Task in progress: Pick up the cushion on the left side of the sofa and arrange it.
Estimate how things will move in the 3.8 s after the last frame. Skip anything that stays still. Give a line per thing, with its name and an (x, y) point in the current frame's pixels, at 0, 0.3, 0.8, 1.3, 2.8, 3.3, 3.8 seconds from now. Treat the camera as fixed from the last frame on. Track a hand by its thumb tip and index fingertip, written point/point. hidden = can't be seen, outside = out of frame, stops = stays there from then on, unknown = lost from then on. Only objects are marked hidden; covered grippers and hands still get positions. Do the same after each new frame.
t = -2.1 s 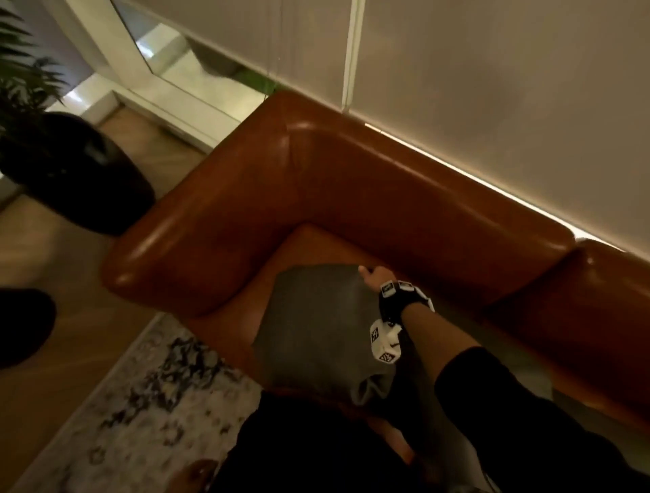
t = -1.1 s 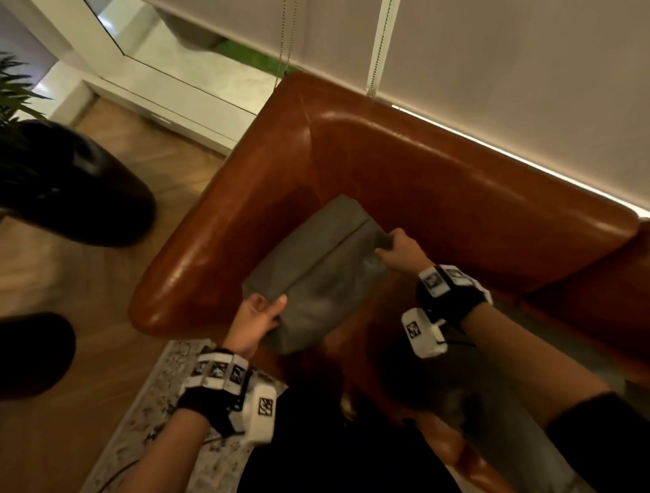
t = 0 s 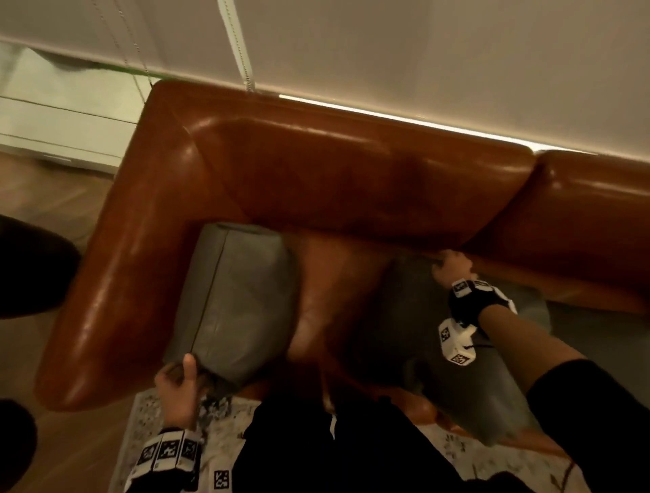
gray cushion: (236, 303) (223, 296) stops
gray cushion: (447, 346) (451, 339) (475, 343) (478, 301) hidden (370, 253) (370, 253)
left hand: (188, 344)/(189, 359) (227, 343)/(190, 331) (344, 296)/(335, 282) (352, 230)/(338, 226) unknown
right hand: (432, 267)/(441, 254) (514, 286)/(541, 298) (488, 277)/(490, 274) (538, 289)/(545, 289) unknown

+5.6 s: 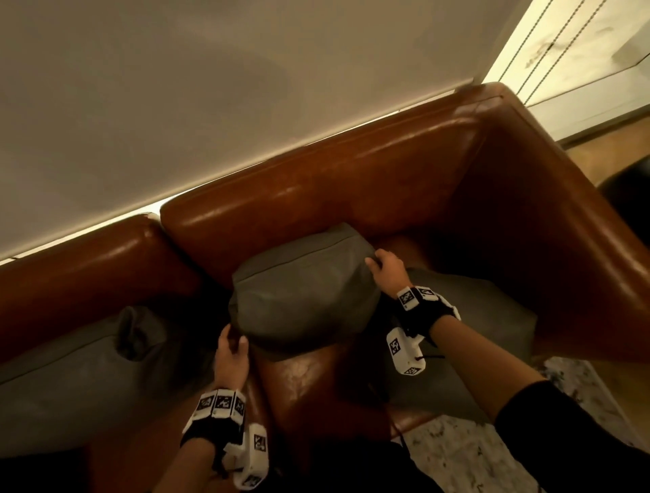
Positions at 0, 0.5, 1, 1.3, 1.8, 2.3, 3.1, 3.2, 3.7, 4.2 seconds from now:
gray cushion: (467, 341) (450, 343) (456, 364) (449, 379) (489, 405) (511, 305) (503, 289) (501, 289) (497, 287) (492, 287)
right hand: (367, 259)/(372, 260) (429, 283)/(439, 277) (443, 328)/(447, 333) (445, 391)/(446, 390) (603, 409)/(566, 421) (566, 334)/(545, 349) (552, 361)/(542, 348) (543, 355)/(538, 346) (545, 346)/(538, 350) (530, 349)/(529, 344)

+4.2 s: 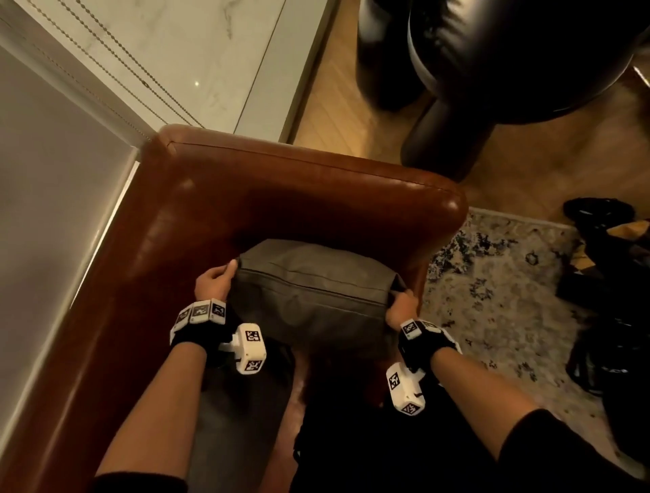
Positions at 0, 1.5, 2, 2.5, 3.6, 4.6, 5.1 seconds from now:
gray cushion: (315, 295) (368, 330) (361, 313) (331, 302) (326, 303) (322, 308) (297, 278)
left hand: (234, 258)/(231, 267) (292, 300)/(278, 284) (268, 247)/(265, 259) (247, 273)/(242, 286) (233, 264)/(237, 279) (201, 243)/(199, 242) (249, 248)/(215, 233)
right hand: (386, 304)/(387, 294) (308, 322)/(303, 311) (442, 320)/(445, 328) (404, 296)/(425, 298) (411, 280)/(419, 296) (328, 277)/(326, 262) (410, 270)/(418, 246)

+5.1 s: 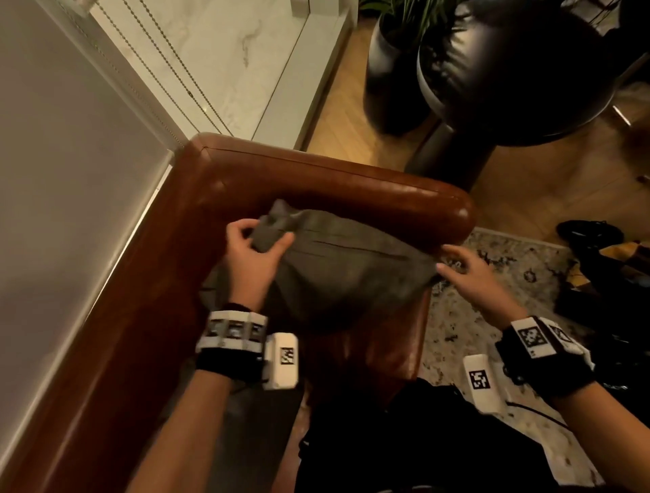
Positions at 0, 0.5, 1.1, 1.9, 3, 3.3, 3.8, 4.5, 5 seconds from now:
gray cushion: (330, 266) (322, 279) (332, 284) (323, 292) (328, 266) (328, 265) (332, 277) (337, 288) (337, 295)
left hand: (290, 235)/(259, 221) (310, 269)/(306, 261) (234, 259)/(228, 253) (212, 268)/(210, 276) (299, 280)/(309, 227) (301, 280)/(311, 220) (315, 274)/(333, 246) (250, 249)/(231, 247) (237, 237)/(236, 256)
right hand: (433, 262)/(438, 242) (400, 279)/(398, 269) (431, 271)/(425, 276) (404, 253)/(425, 287) (375, 309)/(340, 295) (353, 314)/(329, 312) (353, 295)/(359, 236) (440, 290)/(444, 313) (448, 291)/(443, 313)

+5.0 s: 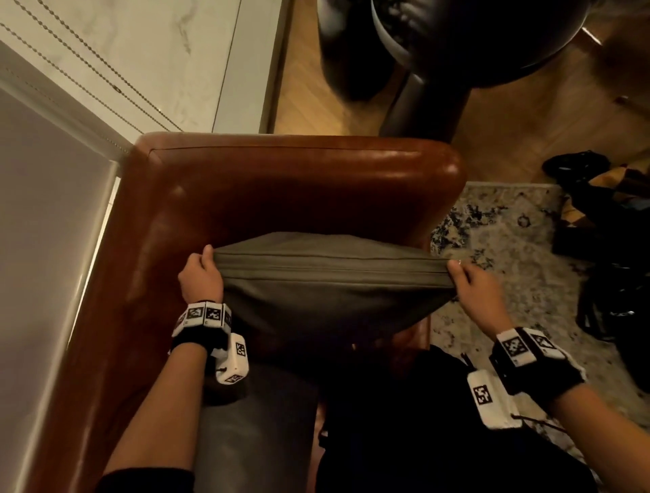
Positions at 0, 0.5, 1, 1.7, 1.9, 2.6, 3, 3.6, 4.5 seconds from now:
gray cushion: (330, 288) (323, 279) (320, 281) (331, 281) (327, 278) (324, 275) (319, 278) (319, 280) (319, 287)
left hand: (205, 246)/(209, 267) (204, 236)/(208, 254) (200, 238)/(203, 254) (227, 235)/(226, 252) (234, 235)/(232, 251) (198, 240)/(204, 265) (321, 250)/(320, 227) (201, 256)/(192, 259) (200, 246)/(198, 250)
right hand: (451, 258)/(450, 283) (428, 231)/(428, 252) (430, 243)/(429, 261) (277, 278)/(276, 253) (356, 264)/(358, 244) (450, 247)/(440, 264) (446, 252)/(443, 270) (437, 255)/(432, 271) (425, 251)/(424, 255)

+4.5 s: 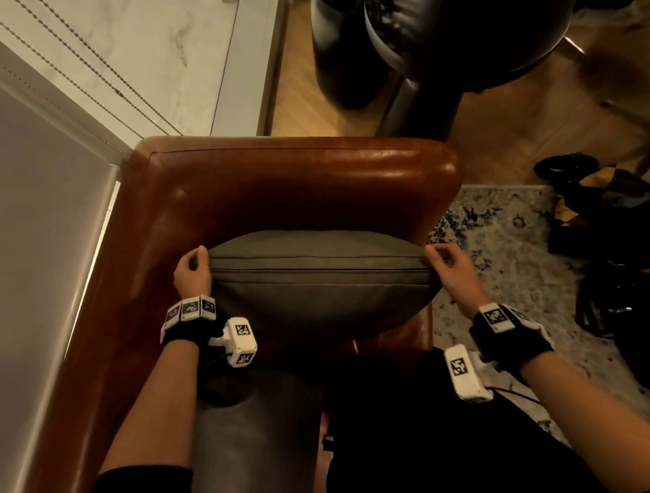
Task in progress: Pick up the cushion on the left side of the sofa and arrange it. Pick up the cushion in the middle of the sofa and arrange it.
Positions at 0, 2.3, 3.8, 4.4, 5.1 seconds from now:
gray cushion: (256, 429) hidden outside outside outside
gray cushion: (323, 283) (308, 326) stops

